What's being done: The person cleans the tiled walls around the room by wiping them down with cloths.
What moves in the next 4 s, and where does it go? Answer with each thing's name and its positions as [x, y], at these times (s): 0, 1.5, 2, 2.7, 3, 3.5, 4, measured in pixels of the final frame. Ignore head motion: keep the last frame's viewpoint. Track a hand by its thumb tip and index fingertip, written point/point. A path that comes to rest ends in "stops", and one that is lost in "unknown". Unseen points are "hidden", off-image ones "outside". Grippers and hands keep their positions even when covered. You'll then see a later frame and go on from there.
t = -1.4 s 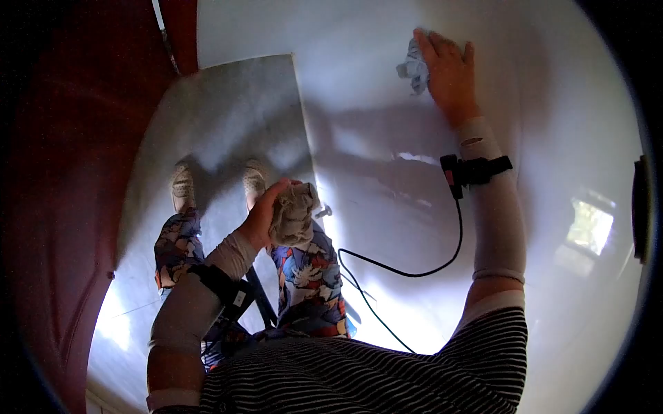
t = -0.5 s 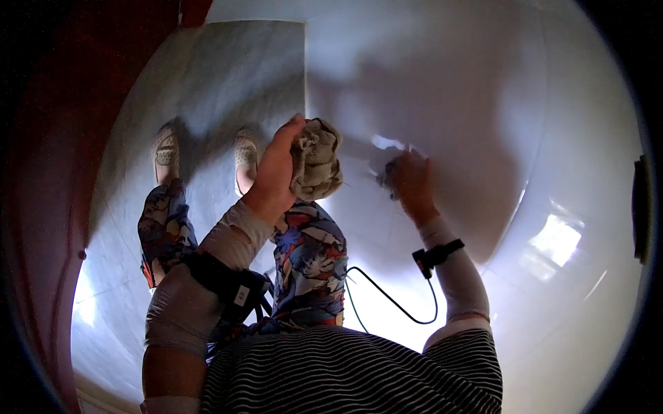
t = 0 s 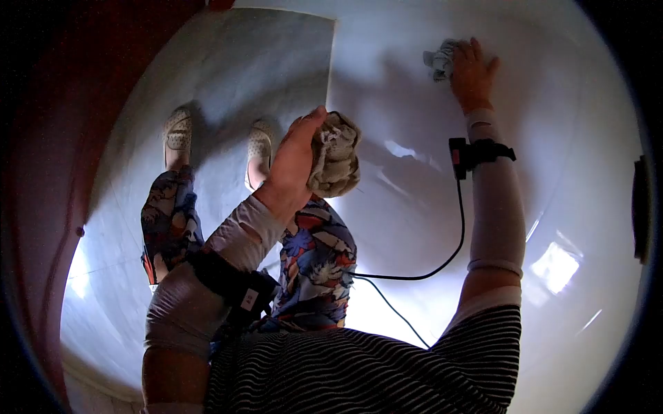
light grey-green cloth: [443, 60] [416, 151] [433, 113] [380, 159] [392, 143] [409, 17] [354, 93]
left hand: [316, 110]/[341, 121] [323, 102]/[346, 113] [327, 108]/[349, 120] [322, 107]/[341, 116] [327, 114]/[345, 121] [324, 112]/[331, 117] [317, 123]/[325, 127]
right hand: [460, 65]/[460, 48] [425, 157]/[426, 146] [444, 116]/[444, 101] [386, 164]/[383, 152] [402, 143]/[399, 130] [417, 14]/[418, 5] [361, 94]/[362, 91]

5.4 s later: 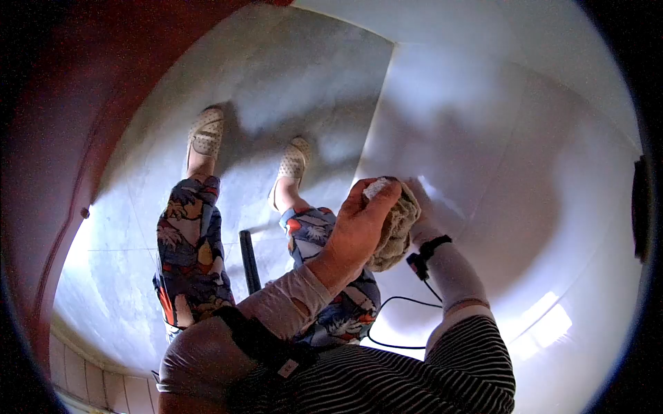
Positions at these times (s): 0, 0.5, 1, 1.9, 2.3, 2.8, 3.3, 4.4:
light grey-green cloth: hidden [430, 67] [371, 174] [389, 113] [384, 122] [377, 134] hidden hidden
beige-brown cloth: [396, 225] [381, 227] [382, 235] [377, 238] [372, 223] [353, 201] [342, 194] [336, 190]
left hand: [391, 183]/[394, 186] [378, 194]/[379, 193] [380, 206]/[380, 203] [376, 214]/[373, 209] [368, 194]/[366, 194] [333, 169]/[343, 170] [310, 161]/[329, 158] [299, 156]/[321, 156]
right hand: [386, 200]/[386, 188] [436, 71]/[436, 58] [375, 170]/[377, 161] [396, 118]/[398, 108] [362, 192]/[365, 187] [385, 136]/[389, 126] [354, 200]/[354, 193] [357, 196]/[356, 191]

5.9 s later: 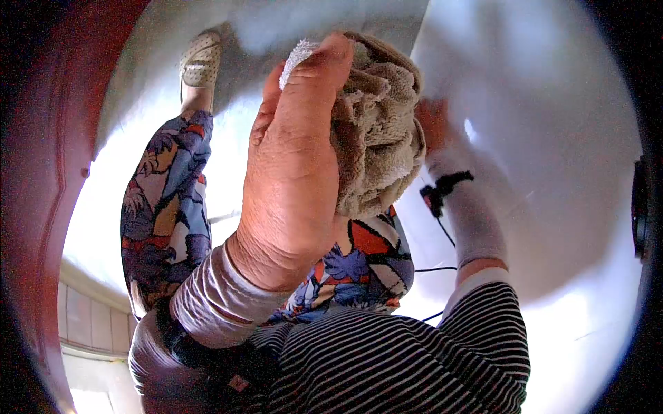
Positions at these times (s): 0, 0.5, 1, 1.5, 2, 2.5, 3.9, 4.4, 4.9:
light grey-green cloth: hidden hidden hidden [488, 56] [424, 206] [559, 101] [598, 166] [466, 247] [399, 294]
beige-brown cloth: [377, 125] [384, 138] [386, 135] [398, 128] [421, 139] [453, 201] [486, 250] [464, 315] [389, 230]
left hand: [330, 50]/[359, 53] [318, 54]/[371, 61] [313, 50]/[370, 54] [345, 46]/[371, 45] [368, 45]/[389, 42] outside/[546, 86] [522, 183]/[523, 124] [531, 292]/[513, 258] [432, 184]/[442, 178]
right hand: [414, 117]/[416, 109] [407, 159]/[410, 148] [388, 193]/[390, 183] [507, 72]/[507, 55] [434, 202]/[437, 184] [576, 131]/[580, 104] [606, 189]/[593, 154] [471, 260]/[462, 239] [405, 305]/[402, 277]

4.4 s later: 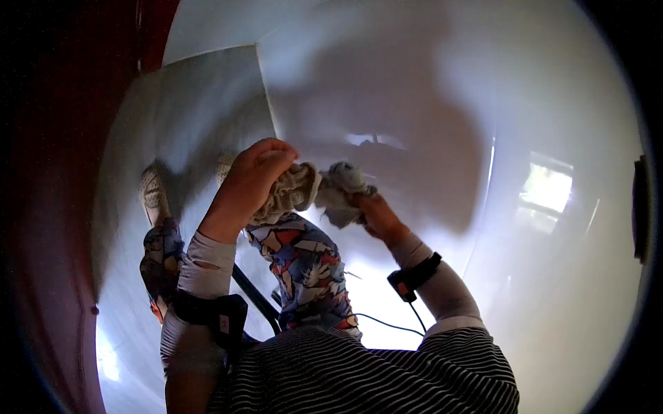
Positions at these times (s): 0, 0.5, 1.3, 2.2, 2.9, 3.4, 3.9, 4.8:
light grey-green cloth: [343, 193] [327, 248] [330, 230] [304, 207] [285, 185] [278, 206] [284, 207] [338, 221]
beige-brown cloth: [289, 190] [254, 192] [261, 316] hidden [240, 272] hidden hidden [263, 316]
left hand: [289, 155]/[295, 158] [247, 163]/[257, 161] [266, 299]/[272, 302] [245, 289]/[247, 284] [250, 274]/[252, 270] [248, 291]/[254, 277] [258, 298]/[255, 296] [275, 310]/[265, 306]
right hand: [349, 195]/[341, 192] [335, 251]/[322, 238] [339, 241]/[327, 235] [308, 213]/[307, 198] [294, 186]/[289, 181] [292, 213]/[289, 196] [289, 219]/[287, 198] [340, 233]/[340, 212]

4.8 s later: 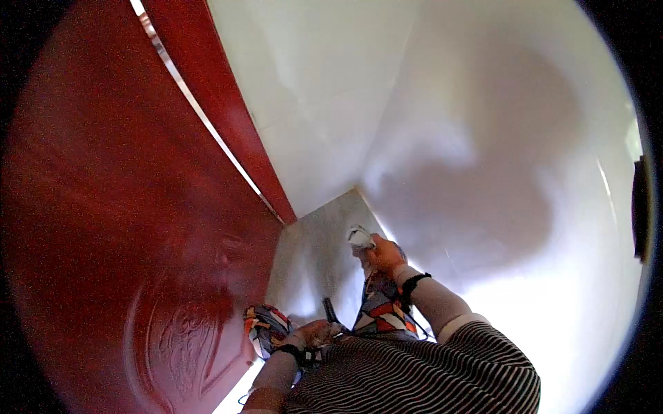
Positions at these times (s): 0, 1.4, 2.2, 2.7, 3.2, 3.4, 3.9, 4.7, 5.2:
light grey-green cloth: [362, 241] [408, 231] [462, 216] hidden hidden [625, 158] hidden hidden [546, 205]
beige-brown cloth: [325, 333] [332, 286] [320, 290] [313, 280] [307, 274] [308, 278] [305, 275] [353, 247] [481, 218]
left hand: [333, 326]/[334, 330] [327, 253]/[345, 267] [310, 257]/[332, 262] [302, 259]/[323, 262] [303, 249]/[323, 253] [307, 250]/[327, 254] [305, 250]/[325, 254] [334, 195]/[372, 193] [498, 161]/[530, 181]
right hand: [362, 248]/[366, 237] [413, 245]/[415, 231] [473, 228]/[467, 216] unknown

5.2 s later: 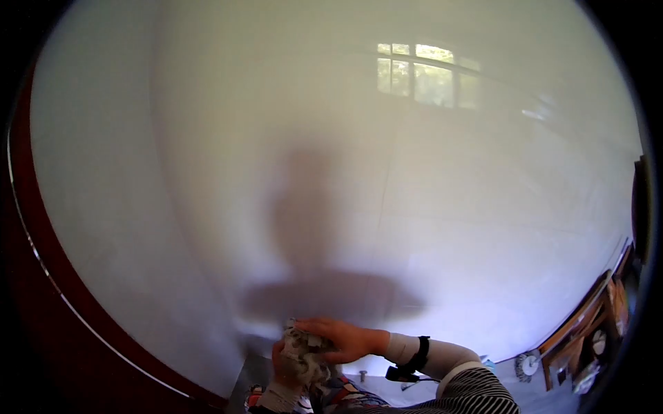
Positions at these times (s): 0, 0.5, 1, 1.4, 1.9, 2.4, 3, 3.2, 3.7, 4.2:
light grey-green cloth: [307, 352] [298, 278] [159, 220] [212, 24] [205, 151] [182, 173] [228, 285] [247, 244] [176, 193] [249, 261]
beige-brown cloth: [291, 365] [319, 307] [506, 160] [507, 77] [371, 307] [364, 351] [367, 335] [368, 335] [380, 327] [375, 328]
left hand: [281, 340]/[307, 329] [257, 294]/[315, 276] [172, 219]/[149, 201] [250, 48]/[237, 19] [227, 170]/[211, 141] [204, 189]/[178, 143] [240, 304]/[230, 283] [258, 264]/[249, 235] [192, 205]/[172, 172] [263, 279]/[252, 252]
right hand: [321, 358]/[299, 325] [330, 330]/[329, 301] [499, 189]/[523, 157] [509, 116]/[521, 71] [378, 317]/[372, 316] [373, 357]/[362, 358] [378, 343]/[366, 342] [381, 343]/[369, 343] [390, 334]/[378, 334] [390, 339]/[374, 336]

